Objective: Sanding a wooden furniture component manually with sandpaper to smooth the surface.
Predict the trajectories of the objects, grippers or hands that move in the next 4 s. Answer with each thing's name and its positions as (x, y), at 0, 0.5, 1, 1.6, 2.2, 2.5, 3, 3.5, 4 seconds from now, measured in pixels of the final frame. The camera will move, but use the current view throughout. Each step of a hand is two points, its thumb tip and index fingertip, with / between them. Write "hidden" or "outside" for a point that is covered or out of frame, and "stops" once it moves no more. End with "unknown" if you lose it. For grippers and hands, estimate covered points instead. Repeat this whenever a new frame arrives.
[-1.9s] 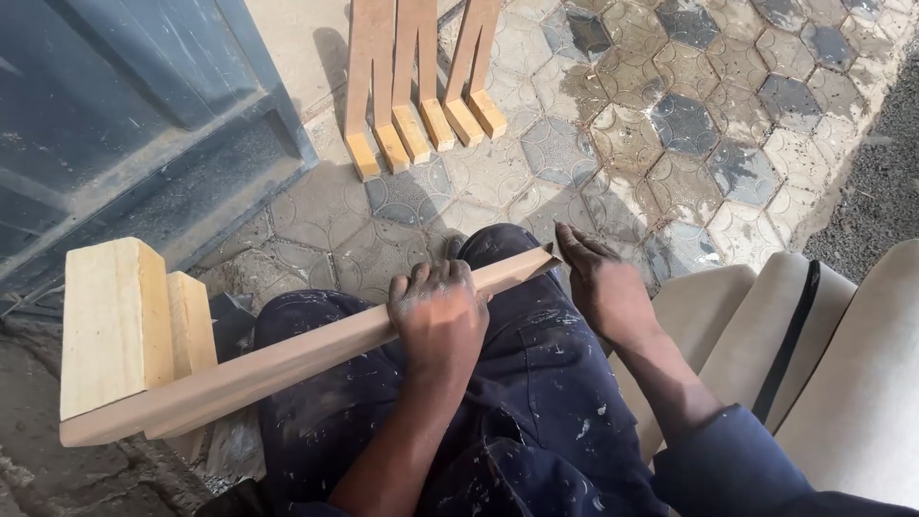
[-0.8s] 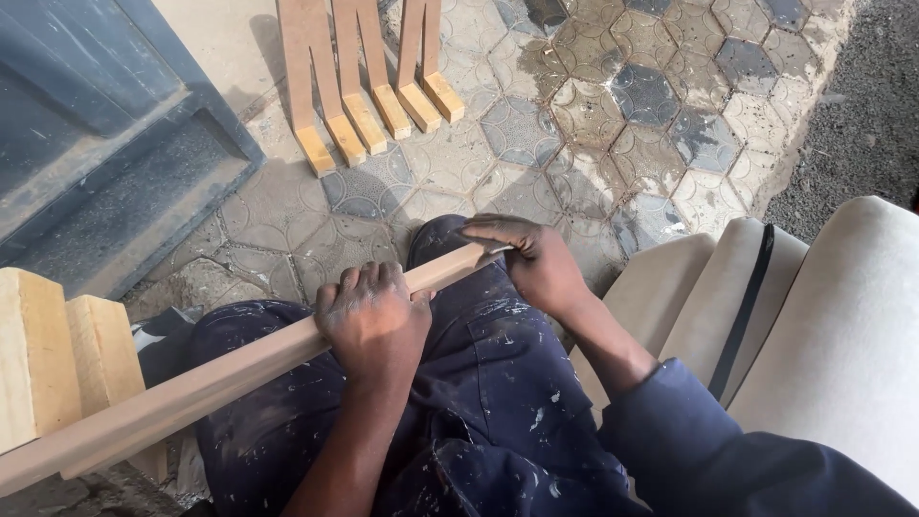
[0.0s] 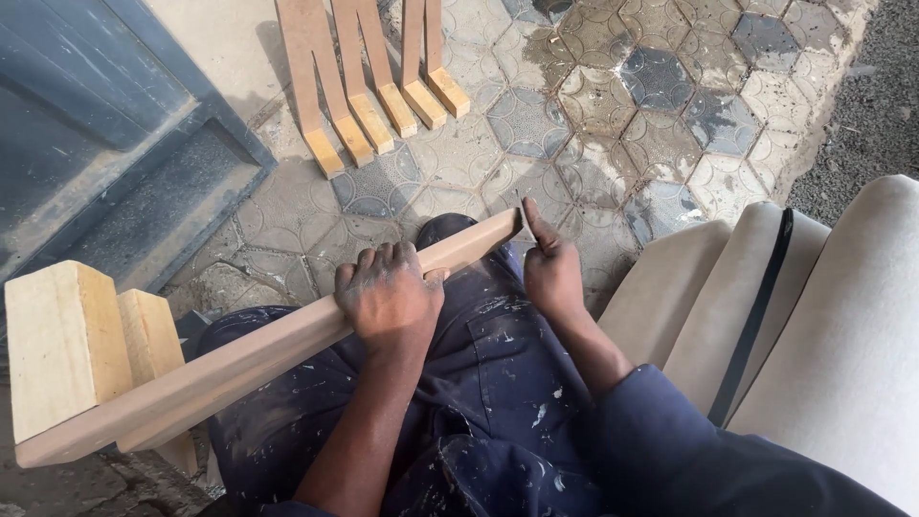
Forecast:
forked wooden furniture piece with two blocks: (237, 366) (249, 361) (258, 353) (263, 338) (246, 364) (237, 367) (252, 344) (249, 328) (244, 332)
folded piece of sandpaper: (523, 225) (518, 237) (530, 224) (522, 202) (494, 225) (492, 222) (489, 218) (503, 201) (491, 200)
left hand: (442, 272)/(408, 266) (448, 262)/(437, 257) (451, 259)/(436, 249) (459, 259)/(436, 247) (410, 293)/(415, 255) (312, 332)/(297, 303) (278, 344)/(222, 333) (335, 298)/(300, 280) (340, 300)/(299, 289)
right hand: (539, 255)/(523, 202) (540, 257)/(522, 202) (538, 255)/(527, 201) (530, 248)/(517, 184) (517, 254)/(474, 204) (513, 249)/(474, 200) (519, 231)/(470, 198) (500, 247)/(497, 179) (516, 227)/(487, 188)

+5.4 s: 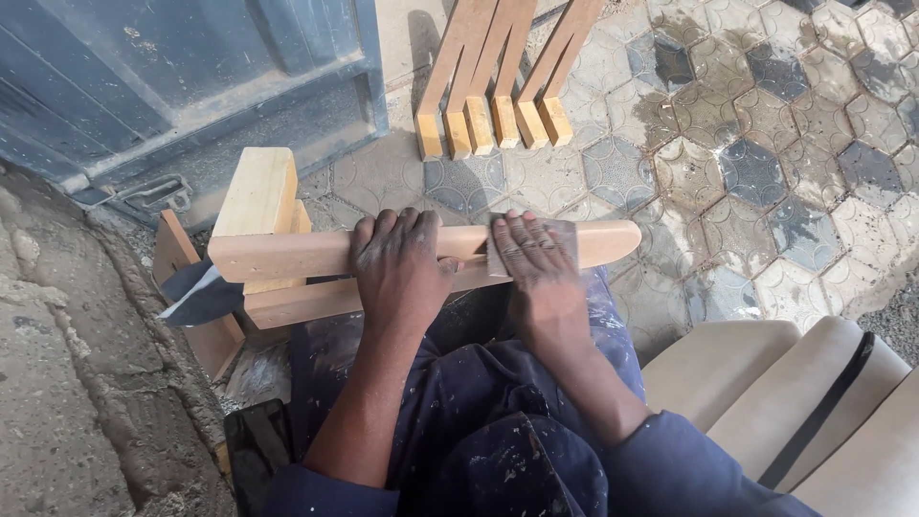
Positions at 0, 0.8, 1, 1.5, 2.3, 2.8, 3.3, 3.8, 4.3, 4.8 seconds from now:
forked wooden furniture piece with two blocks: (388, 261) (380, 267) (385, 265) (387, 267) (400, 262) (447, 264) (451, 266) (460, 255) (455, 262) (464, 260)
folded piece of sandpaper: (531, 247) (538, 250) (654, 235) (551, 244) (513, 251) (574, 242) (472, 254) (601, 237) (443, 254) (408, 260)
left hand: (464, 260)/(433, 238) (458, 260)/(432, 242) (460, 258)/(435, 241) (453, 266)/(430, 242) (432, 266)/(410, 240) (446, 266)/(419, 256) (391, 212)/(399, 200) (363, 221)/(316, 205) (306, 211)/(334, 219) (307, 215)/(331, 210)
right hand: (525, 268)/(491, 223) (552, 281)/(512, 233) (680, 259)/(647, 223) (565, 265)/(521, 225) (525, 265)/(489, 232) (583, 272)/(565, 218) (469, 281)/(439, 230) (619, 261)/(591, 218) (456, 281)/(411, 231) (409, 292)/(367, 239)

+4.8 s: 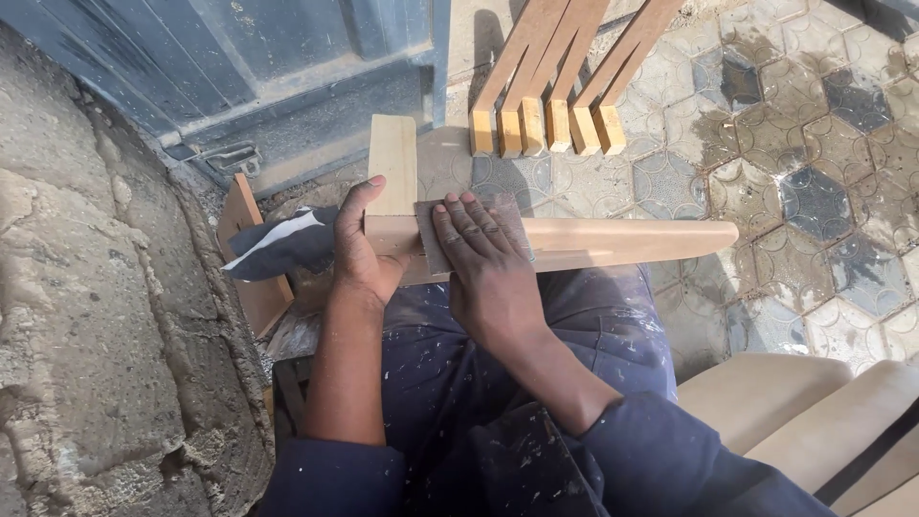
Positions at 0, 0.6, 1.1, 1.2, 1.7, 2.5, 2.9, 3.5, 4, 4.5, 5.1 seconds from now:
forked wooden furniture piece with two blocks: (517, 241) (508, 247) (512, 245) (514, 246) (515, 254) (506, 254) (510, 253) (514, 262) (511, 259) (512, 264) (511, 279)
folded piece of sandpaper: (467, 233) (545, 232) (658, 228) (665, 225) (515, 195) (416, 160) (402, 149) (427, 152) (419, 158) (441, 151) (392, 183)
left hand: (382, 179)/(400, 181) (387, 188)/(403, 188) (389, 190)/(407, 189) (387, 188)/(407, 188) (384, 205)/(409, 198) (365, 199)/(395, 199) (362, 197)/(394, 196) (378, 211)/(403, 211) (368, 206)/(396, 205) (361, 204)/(404, 200) (378, 188)/(419, 189)
right hand: (463, 263)/(433, 208) (538, 243)/(520, 223) (672, 255)/(649, 212) (678, 255)/(656, 213) (523, 182)/(538, 139) (369, 106)/(414, 127) (372, 131)/(418, 135) (396, 94)/(444, 105) (387, 93)/(421, 115) (395, 38)/(442, 69) (353, 169)/(386, 165)

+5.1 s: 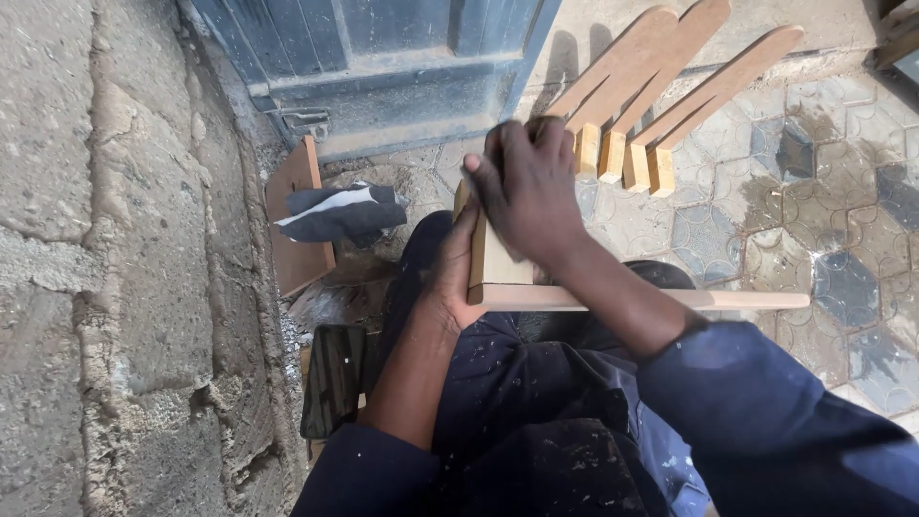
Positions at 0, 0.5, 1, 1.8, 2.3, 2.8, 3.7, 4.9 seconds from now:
folded piece of sandpaper: (503, 180) (501, 149) (448, 234) (512, 165) (545, 172) (526, 246) (512, 254) (508, 261)
left hand: (489, 181)/(521, 190) (474, 193)/(522, 207) (476, 197)/(525, 210) (483, 195)/(515, 206) (479, 178)/(507, 191) (475, 185)/(512, 197) (481, 192)/(506, 214) (480, 185)/(527, 205)
right hand: (474, 158)/(497, 161) (480, 92)/(508, 91) (428, 231)/(445, 200) (483, 173)/(504, 150) (511, 174)/(531, 166) (539, 296)/(489, 253) (559, 286)/(478, 273) (526, 298)/(467, 278)

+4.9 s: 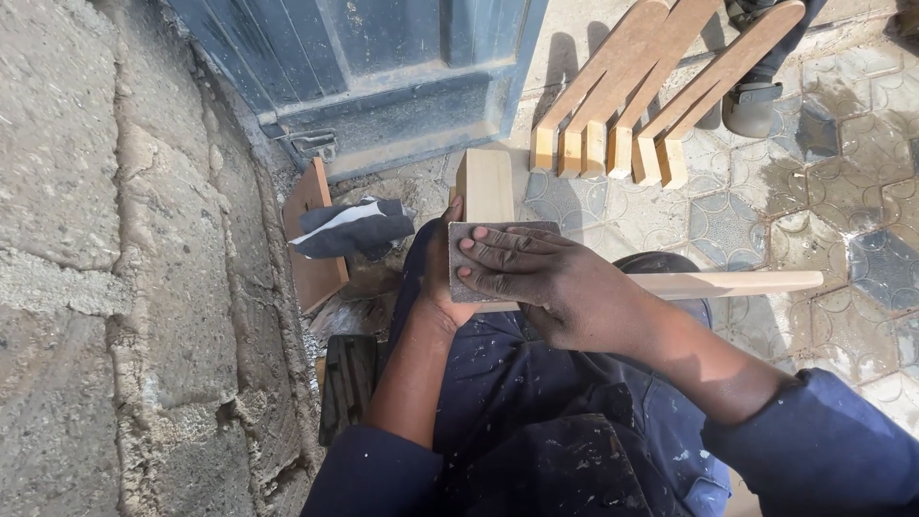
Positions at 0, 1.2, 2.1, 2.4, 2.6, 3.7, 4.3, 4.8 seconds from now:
forked wooden furniture piece with two blocks: (596, 284) (599, 285) (594, 293) (589, 292) (586, 296) (586, 291) (667, 287) (693, 278)
folded piece of sandpaper: (495, 260) (492, 230) (460, 251) (464, 199) (466, 170) (582, 214) (646, 243) (727, 250)
left hand: (469, 190)/(517, 206) (468, 193)/(509, 190) (470, 201)/(492, 207) (469, 208)/(492, 214) (458, 209)/(503, 214) (470, 213)/(492, 209) (621, 265)/(602, 209) (655, 314)/(642, 248)
right hand: (516, 295)/(457, 279) (481, 256)/(478, 230) (462, 300)/(448, 278) (450, 246)/(447, 225) (456, 204)/(452, 188) (562, 197)/(552, 177) (686, 237)/(644, 218) (742, 262)/(695, 230)

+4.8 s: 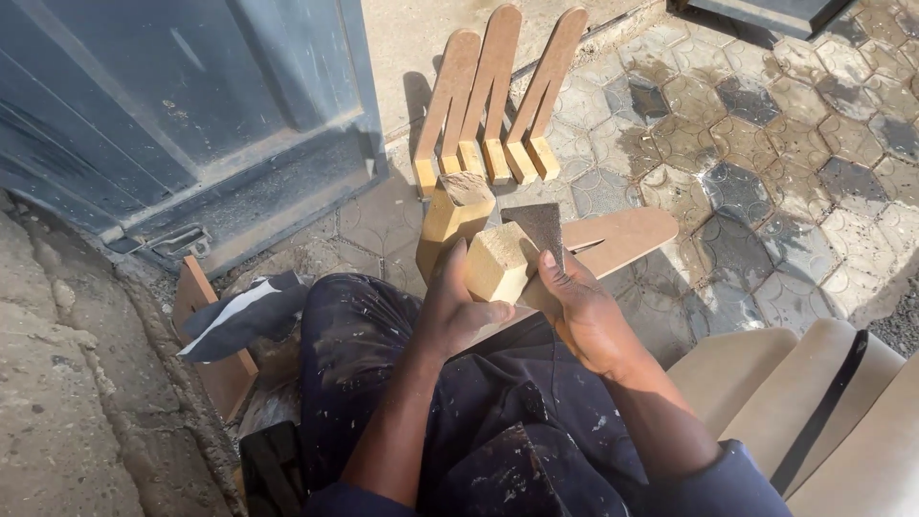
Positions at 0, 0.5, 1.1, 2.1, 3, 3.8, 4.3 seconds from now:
forked wooden furniture piece with two blocks: (531, 266) (536, 258) (539, 245) (555, 241) (561, 244) (555, 242) (557, 237)
folded piece of sandpaper: (536, 236) (549, 247) (587, 267) (568, 315) (589, 292) (581, 316) (587, 277)
left hand: (508, 309)/(487, 253) (499, 236)/(510, 263) (532, 246)/(546, 224) (525, 247)/(546, 226) (528, 241)/(538, 222) stops
right hand: (541, 244)/(514, 225) (556, 277)/(537, 254) (575, 304)/(566, 270) (568, 333)/(563, 291) (585, 304)/(579, 255) (569, 325)/(568, 282) (581, 299)/(578, 237)

